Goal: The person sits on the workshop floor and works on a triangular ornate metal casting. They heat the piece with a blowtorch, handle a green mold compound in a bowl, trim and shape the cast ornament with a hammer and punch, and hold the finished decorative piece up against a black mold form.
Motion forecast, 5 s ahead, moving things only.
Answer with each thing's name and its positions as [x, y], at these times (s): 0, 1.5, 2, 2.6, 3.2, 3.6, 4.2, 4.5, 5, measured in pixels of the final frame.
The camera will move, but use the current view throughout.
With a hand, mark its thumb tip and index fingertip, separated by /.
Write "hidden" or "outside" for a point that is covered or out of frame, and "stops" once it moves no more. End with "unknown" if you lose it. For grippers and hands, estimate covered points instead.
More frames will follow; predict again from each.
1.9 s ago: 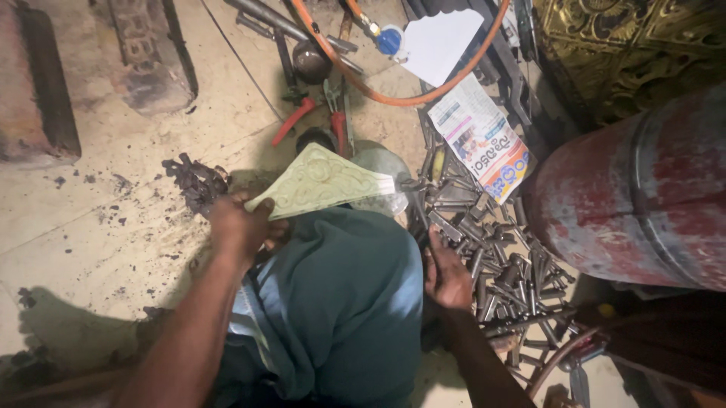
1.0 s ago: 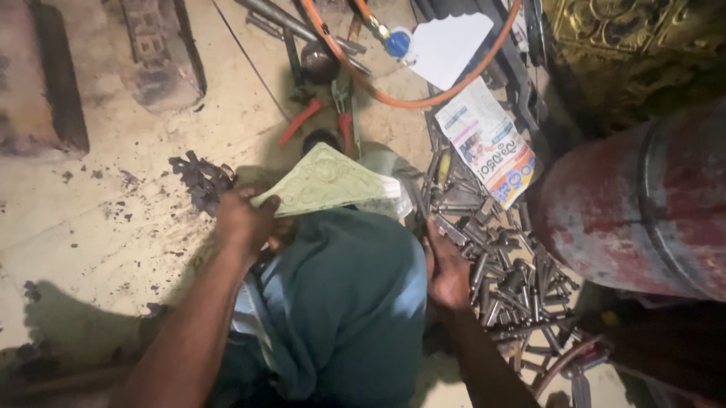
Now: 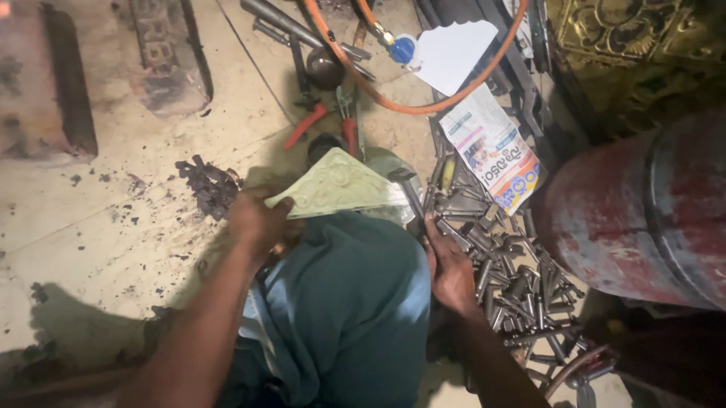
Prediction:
triangular embossed metal plate: [339, 186] [375, 200] [378, 200] [373, 201] [362, 198] [354, 196] stops
small metal hammer: [424, 219] [420, 201] [430, 213] [434, 222] [434, 225] [435, 228] [438, 232] [442, 237] [445, 235]
left hand: [289, 203]/[285, 194] [333, 211]/[330, 210] [332, 214]/[325, 210] [329, 214]/[319, 207] [317, 214]/[314, 206] [310, 214]/[310, 206] [305, 215]/[296, 213] stops
right hand: [427, 245]/[429, 216] [429, 226]/[430, 198] [436, 245]/[438, 213] [438, 254]/[441, 225] [437, 254]/[441, 228] [439, 257]/[444, 233] [447, 260]/[451, 236] stops

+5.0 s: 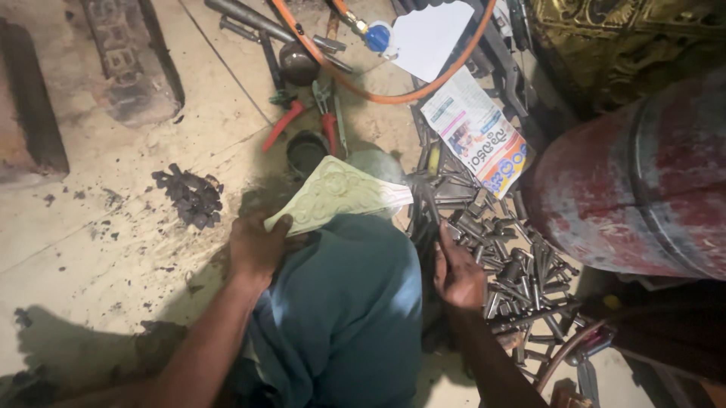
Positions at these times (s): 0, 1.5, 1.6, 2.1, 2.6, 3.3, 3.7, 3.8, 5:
triangular embossed metal plate: [336, 192] [275, 156] [300, 161] [362, 194] [347, 183] [351, 186] [350, 184] [349, 184] [344, 156]
small metal hammer: [436, 223] [423, 217] [433, 232] [438, 225] [432, 191] [428, 189] [428, 189] [428, 187] [434, 204]
left hand: [290, 217]/[290, 213] [252, 185]/[260, 139] [267, 180]/[279, 142] [346, 179]/[355, 143] [345, 216]/[335, 155] [337, 226]/[357, 166] [343, 211]/[365, 160] [340, 219]/[365, 164] [350, 216]/[331, 106]
right hand: [440, 249]/[445, 225] [413, 241]/[411, 233] [444, 221]/[449, 212] [432, 239]/[435, 230] [409, 197]/[425, 183] [404, 194]/[421, 175] [404, 191]/[418, 172] [404, 191]/[418, 171] [434, 212]/[430, 196]

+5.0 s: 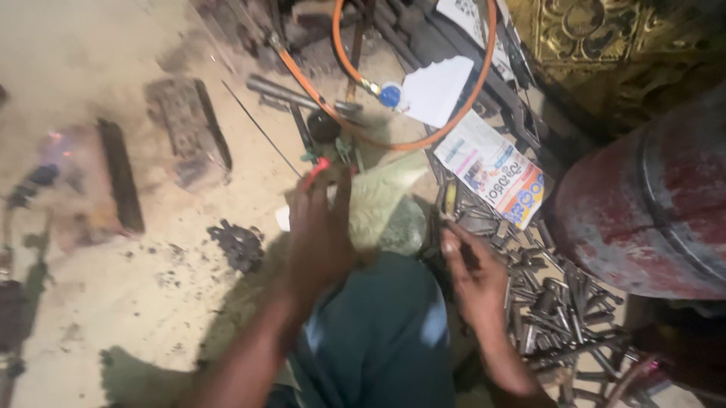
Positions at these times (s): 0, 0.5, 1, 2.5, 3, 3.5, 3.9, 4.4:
triangular embossed metal plate: [365, 204] [347, 251] [348, 253] [372, 218] [372, 218] [371, 219] [364, 222] [362, 222]
small metal hammer: [451, 240] [484, 340] [484, 340] [430, 249] [429, 244] [439, 234] stops
left hand: [375, 256]/[351, 164] [365, 299]/[311, 229] [370, 304]/[314, 235] [368, 251]/[383, 204] [366, 241]/[383, 204] [366, 245]/[381, 205] [366, 260]/[372, 208] [366, 262]/[368, 207]
right hand: [454, 248]/[450, 233] [409, 211]/[388, 230] [405, 213]/[377, 224] [446, 268]/[436, 236] [445, 260]/[439, 232] [452, 250]/[448, 223] [449, 248]/[446, 221] [450, 241]/[449, 217]

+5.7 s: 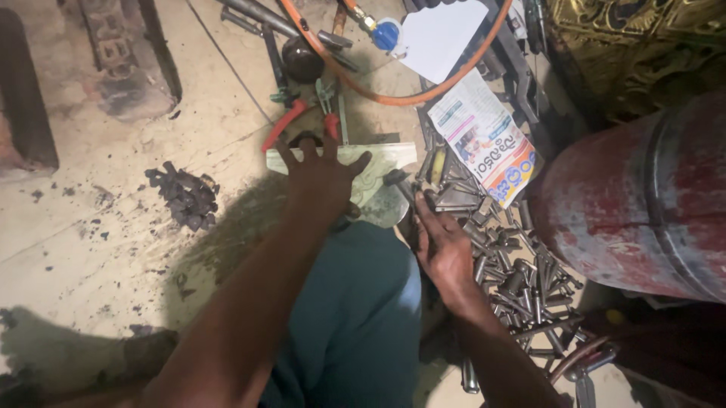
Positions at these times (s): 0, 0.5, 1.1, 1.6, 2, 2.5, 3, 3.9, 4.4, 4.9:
triangular embossed metal plate: [354, 172] [353, 173] [354, 171] [354, 174] [354, 169] [352, 168] [352, 167] [278, 145] [101, 308] [138, 337]
small metal hammer: [415, 205] [412, 219] [414, 209] [410, 210] [412, 211] [404, 221] [409, 219] hidden hidden hidden
left hand: [349, 210]/[367, 155] [344, 205]/[365, 154] [347, 211]/[366, 152] [347, 199]/[363, 150] [349, 204]/[366, 148] [348, 205]/[363, 146] [348, 206]/[362, 146] [256, 180]/[249, 163] [113, 362]/[91, 318] outside
right hand: [423, 222]/[421, 195] [419, 234]/[412, 206] [420, 227]/[414, 203] [422, 230]/[414, 202] [422, 231]/[414, 204] [420, 239]/[410, 212] [418, 241]/[407, 214] [472, 261]/[473, 237] [260, 282]/[250, 257] [300, 255]/[283, 240]

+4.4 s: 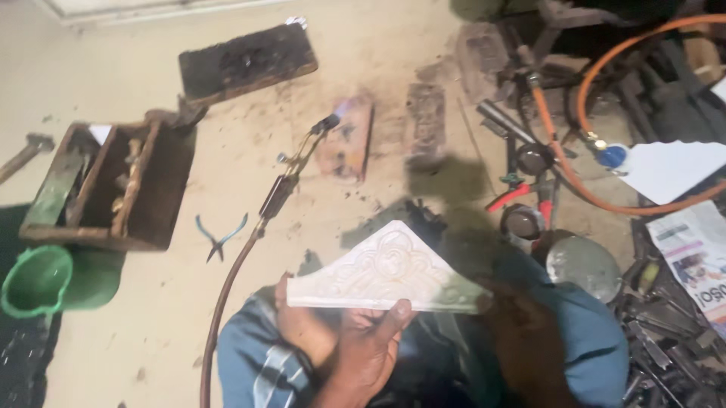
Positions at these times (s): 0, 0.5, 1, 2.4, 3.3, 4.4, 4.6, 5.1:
triangular embossed metal plate: [391, 275] [416, 299] [403, 311] [413, 334] [410, 329] [384, 306] [396, 319] [387, 317]
left hand: [399, 307]/[390, 277] [332, 339]/[338, 322] [314, 349]/[341, 330] [325, 396]/[346, 371] [329, 388]/[358, 365] [339, 332]/[393, 291] [336, 319]/[382, 289] [332, 333]/[347, 289]
right hand: [485, 305]/[479, 286] [532, 295]/[520, 280] [523, 303]/[506, 297] [537, 308]/[512, 304] [512, 308]/[491, 302] [417, 309]/[413, 274] [432, 312]/[424, 289] [460, 347]/[449, 329]

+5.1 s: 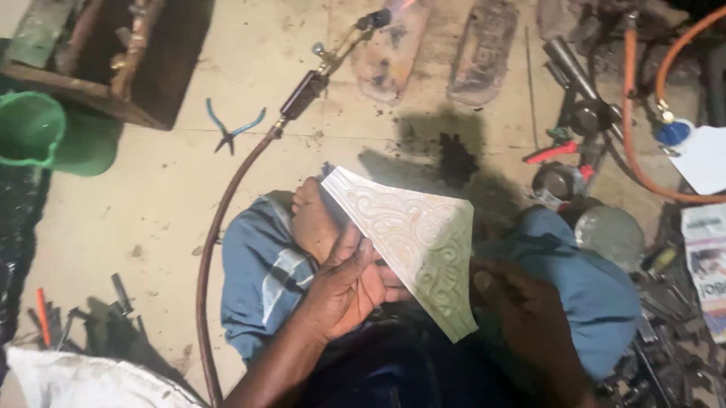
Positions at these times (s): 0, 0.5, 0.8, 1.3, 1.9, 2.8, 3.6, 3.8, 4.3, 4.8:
triangular embossed metal plate: [414, 240] [387, 238] [380, 256] [368, 271] [370, 266] [330, 200] [246, 208] [220, 210] [147, 217] [32, 271]
left hand: [363, 243]/[379, 204] [347, 258]/[336, 200] [360, 237]/[341, 194] [352, 240]/[341, 200] [350, 242]/[335, 196] outside outside outside outside outside
right hand: [479, 283]/[469, 265] [444, 281]/[439, 264] [419, 294]/[403, 302] [401, 313]/[393, 329] [405, 310]/[401, 328] [315, 208]/[315, 199] [269, 245]/[265, 224] [175, 272]/[165, 250] [164, 324]/[146, 299] [178, 357]/[155, 328]

